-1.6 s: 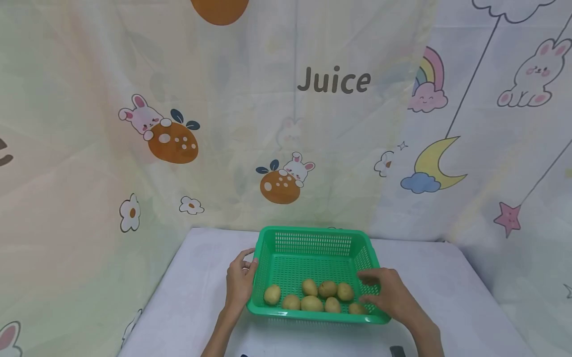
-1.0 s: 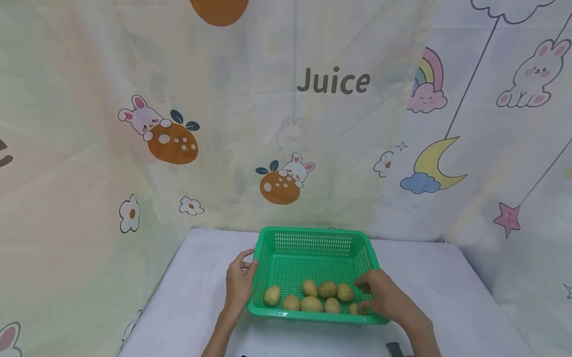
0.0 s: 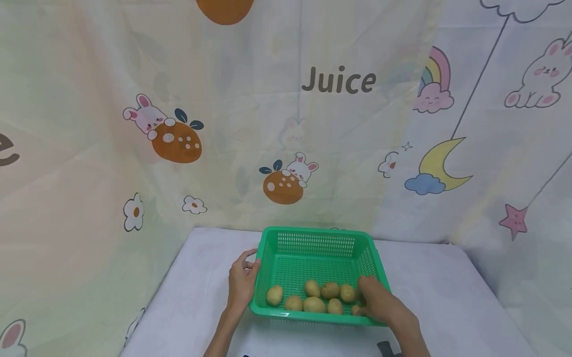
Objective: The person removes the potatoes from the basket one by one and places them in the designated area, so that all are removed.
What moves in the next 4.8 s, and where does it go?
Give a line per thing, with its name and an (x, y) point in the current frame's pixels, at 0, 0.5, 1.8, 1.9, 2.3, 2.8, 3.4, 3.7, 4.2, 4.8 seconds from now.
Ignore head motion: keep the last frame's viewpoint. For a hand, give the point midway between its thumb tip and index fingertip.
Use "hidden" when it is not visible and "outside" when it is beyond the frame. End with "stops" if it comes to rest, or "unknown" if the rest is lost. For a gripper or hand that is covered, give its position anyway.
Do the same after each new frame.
small yellow potato: (357, 310) (357, 309) (358, 310) (356, 310) (352, 306) (353, 304) (354, 302) (354, 300) (354, 298) (357, 293)
right hand: (357, 307) (358, 310) (356, 310) (355, 310) (351, 308) (352, 306) (353, 303) (352, 301) (353, 301) (358, 295)

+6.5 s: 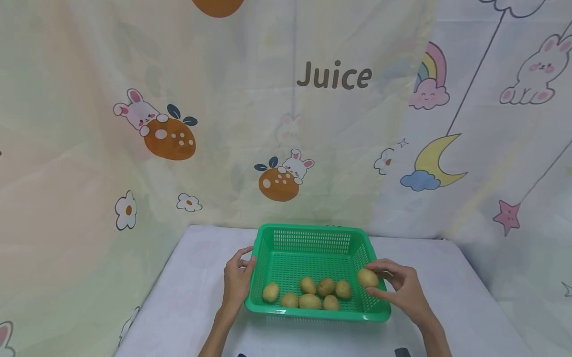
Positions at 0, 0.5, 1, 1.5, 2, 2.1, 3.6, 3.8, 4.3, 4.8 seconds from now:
small yellow potato: (367, 278) (370, 276) (374, 273) (379, 272) (384, 272) (386, 271) (393, 271) stops
right hand: (370, 280) (374, 277) (378, 275) (384, 274) (388, 273) (390, 273) (398, 273) stops

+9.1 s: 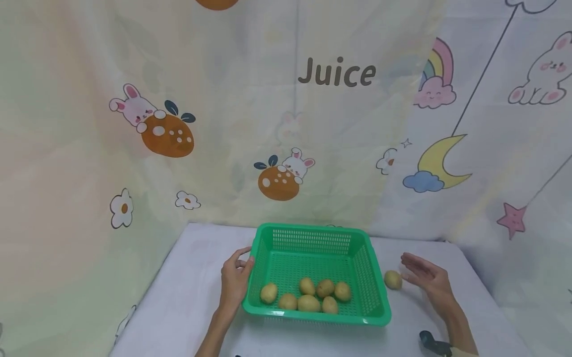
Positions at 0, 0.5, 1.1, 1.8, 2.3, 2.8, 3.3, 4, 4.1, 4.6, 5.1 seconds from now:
right hand: (407, 266) (403, 259) (383, 266) (366, 270) (356, 276) (350, 280) (347, 288) (345, 294) (345, 295) (345, 301) (345, 303)

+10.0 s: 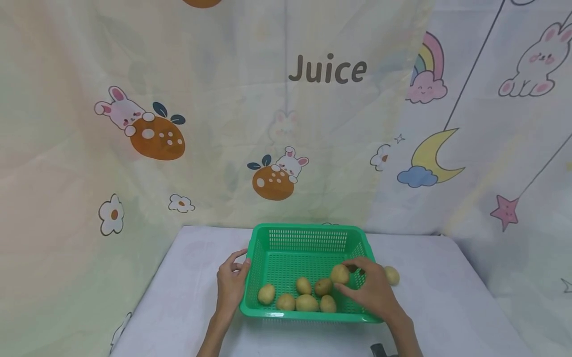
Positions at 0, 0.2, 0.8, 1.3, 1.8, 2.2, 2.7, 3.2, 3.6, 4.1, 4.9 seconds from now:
small yellow potato: (340, 275) (341, 272) (352, 262) (364, 260) (373, 261) (380, 263) (388, 264) (395, 267) (397, 269) (400, 270) (405, 272)
right hand: (340, 278) (343, 275) (355, 264) (368, 262) (377, 264) (385, 264) (393, 265) (400, 267) (402, 269) (405, 271) (410, 272)

